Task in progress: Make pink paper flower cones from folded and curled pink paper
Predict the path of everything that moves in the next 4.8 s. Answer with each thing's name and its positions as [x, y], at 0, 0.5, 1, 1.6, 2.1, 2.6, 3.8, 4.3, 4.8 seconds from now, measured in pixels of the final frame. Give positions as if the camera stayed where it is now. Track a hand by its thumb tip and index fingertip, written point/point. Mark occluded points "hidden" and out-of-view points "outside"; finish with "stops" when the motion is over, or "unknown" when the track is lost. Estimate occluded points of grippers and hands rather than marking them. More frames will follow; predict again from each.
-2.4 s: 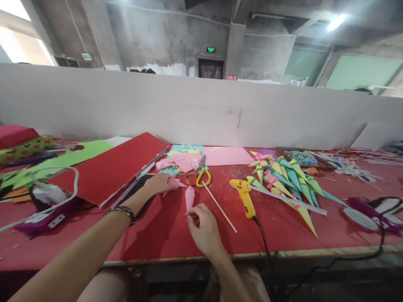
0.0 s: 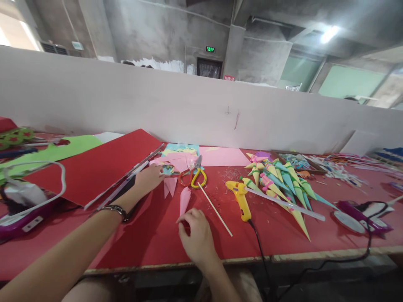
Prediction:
plastic packet of pink clay: [159, 162] hidden hidden [195, 203] [195, 207] [190, 204] [195, 213] [197, 210] [194, 212]
right hand: [183, 225]/[175, 225] [182, 225]/[175, 225] [186, 217]/[191, 197] [204, 203]/[203, 198] [205, 203]/[201, 198] [193, 216]/[196, 217] [197, 210]/[197, 200] [197, 209]/[198, 200] [193, 211]/[194, 203]

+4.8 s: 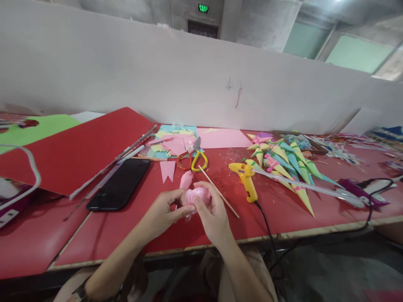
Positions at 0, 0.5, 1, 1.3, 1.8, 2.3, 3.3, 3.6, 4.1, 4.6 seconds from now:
plastic packet of pink clay: [198, 198] [192, 187] [189, 191] [188, 194] [195, 200] [195, 203] [196, 218] [191, 220] [183, 218] [185, 223]
left hand: [195, 205]/[186, 213] [190, 201]/[180, 211] [197, 204]/[184, 215] [198, 206]/[188, 219] [196, 212]/[184, 231] [195, 211]/[184, 234] [196, 225]/[178, 253] [190, 212]/[174, 238] [194, 232]/[189, 210] [198, 259]/[197, 210]
right hand: [196, 196]/[195, 187] [196, 201]/[193, 198] [197, 201]/[194, 210] [198, 211]/[202, 219] [197, 208]/[209, 222] [198, 206]/[205, 223] [192, 221]/[200, 262] [197, 213]/[200, 253] [195, 217]/[204, 230] [198, 216]/[209, 229]

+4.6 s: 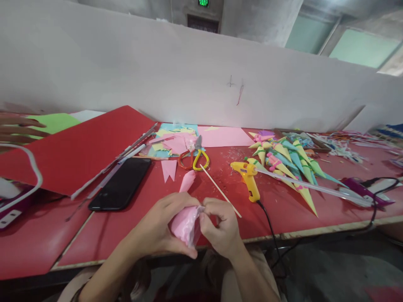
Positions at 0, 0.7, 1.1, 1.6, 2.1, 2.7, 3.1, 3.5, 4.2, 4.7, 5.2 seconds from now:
plastic packet of pink clay: [186, 224] [178, 211] [178, 215] [176, 215] [178, 212] [177, 213] [176, 214] [179, 215] [164, 193] [144, 197] [144, 197]
left hand: [199, 261]/[198, 211] [193, 228]/[189, 192] [197, 231]/[192, 201] [196, 230]/[192, 200] [195, 222]/[191, 196] [193, 227]/[193, 198] [191, 229]/[193, 199] [196, 229]/[195, 202] [173, 196]/[170, 182] [182, 188]/[189, 182] [157, 187]/[188, 173]
right hand: [200, 217]/[210, 230] [186, 216]/[182, 202] [183, 217]/[180, 212] [195, 206]/[192, 212] [196, 205]/[190, 211] [187, 214]/[180, 208] [192, 210]/[184, 207] [198, 206]/[195, 210] [206, 193]/[196, 195] [197, 199]/[194, 205] [156, 239]/[172, 189]

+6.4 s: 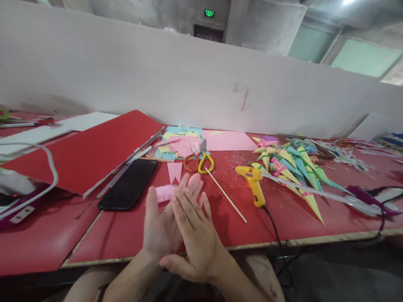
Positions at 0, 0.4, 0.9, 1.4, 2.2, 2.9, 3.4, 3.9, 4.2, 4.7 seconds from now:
pink paper cone: [195, 181] [195, 181] [195, 181] [195, 181] [195, 181] [195, 181] [195, 181] [195, 181] [198, 187] [203, 187]
small pink clay ball: hidden hidden hidden hidden hidden hidden hidden hidden [220, 192] [227, 188]
left hand: [158, 187]/[189, 169] [149, 184]/[185, 166] [150, 183]/[186, 166] [166, 185]/[198, 172] [155, 184]/[190, 166] [137, 180]/[178, 165] [152, 178]/[187, 166] [195, 202]/[199, 191] [191, 198]/[194, 196] [193, 195]/[195, 180]
right hand: [159, 257]/[172, 198] [161, 256]/[171, 200] [159, 262]/[165, 205] [163, 253]/[168, 200] [161, 255]/[173, 197] [174, 233]/[174, 197] [195, 210]/[185, 201] [209, 199]/[207, 202] [220, 192]/[216, 191] [226, 188]/[223, 184]

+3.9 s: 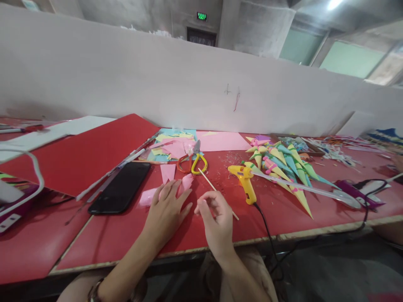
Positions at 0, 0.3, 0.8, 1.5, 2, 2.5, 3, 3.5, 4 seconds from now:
pink paper cone: [186, 183] [188, 188] [191, 187] [196, 207] [191, 203] [188, 201] [188, 201] [189, 199] [189, 198]
small pink clay ball: hidden [211, 192] [218, 187] [212, 192] [210, 194] [205, 195] [200, 197] [205, 195] [205, 194]
left hand: [188, 203]/[192, 192] [184, 200]/[187, 197] [186, 197]/[187, 181] [199, 216]/[203, 192] [192, 211]/[197, 192] [189, 209]/[193, 191] [187, 207]/[191, 191] [190, 204]/[191, 189] [189, 202]/[190, 187]
right hand: [200, 199]/[199, 202] [211, 192]/[207, 191] [217, 188]/[214, 184] [216, 190]/[208, 187] [211, 195]/[208, 191] [208, 199]/[204, 191] [206, 201]/[199, 193] [207, 198]/[203, 190] [208, 196]/[205, 188]

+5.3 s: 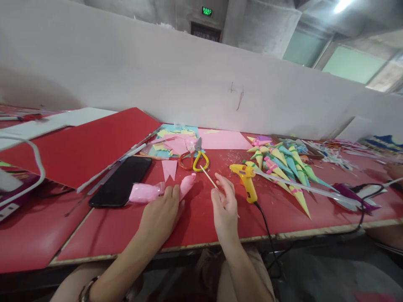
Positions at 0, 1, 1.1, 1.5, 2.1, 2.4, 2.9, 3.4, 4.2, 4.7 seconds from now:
pink paper cone: [186, 185] [189, 187] [189, 187] [189, 187] [189, 187] [189, 187] [195, 189] [190, 179] [202, 189] [201, 188]
plastic packet of pink clay: [145, 193] [166, 202] [169, 204] [176, 208] [177, 209] [165, 187] [156, 189] stops
small pink clay ball: [193, 174] [197, 178] [197, 178] [197, 178] [197, 178] [197, 178] [206, 183] [198, 163] [211, 172] [210, 170]
left hand: [178, 198]/[178, 193] [178, 214]/[171, 185] [182, 215]/[175, 189] [190, 221]/[184, 199] [191, 225]/[184, 196] [175, 191]/[169, 180] [190, 201]/[189, 189] [187, 188]/[184, 202] [201, 198]/[198, 216] [193, 195]/[191, 216]
right hand: [214, 190]/[215, 175] [187, 206]/[179, 203] [183, 208]/[175, 203] [185, 207]/[179, 203] [208, 196]/[202, 199] [206, 194]/[206, 193] [203, 194]/[200, 195] [211, 190]/[203, 193] [221, 188]/[218, 183] [221, 188]/[217, 185]

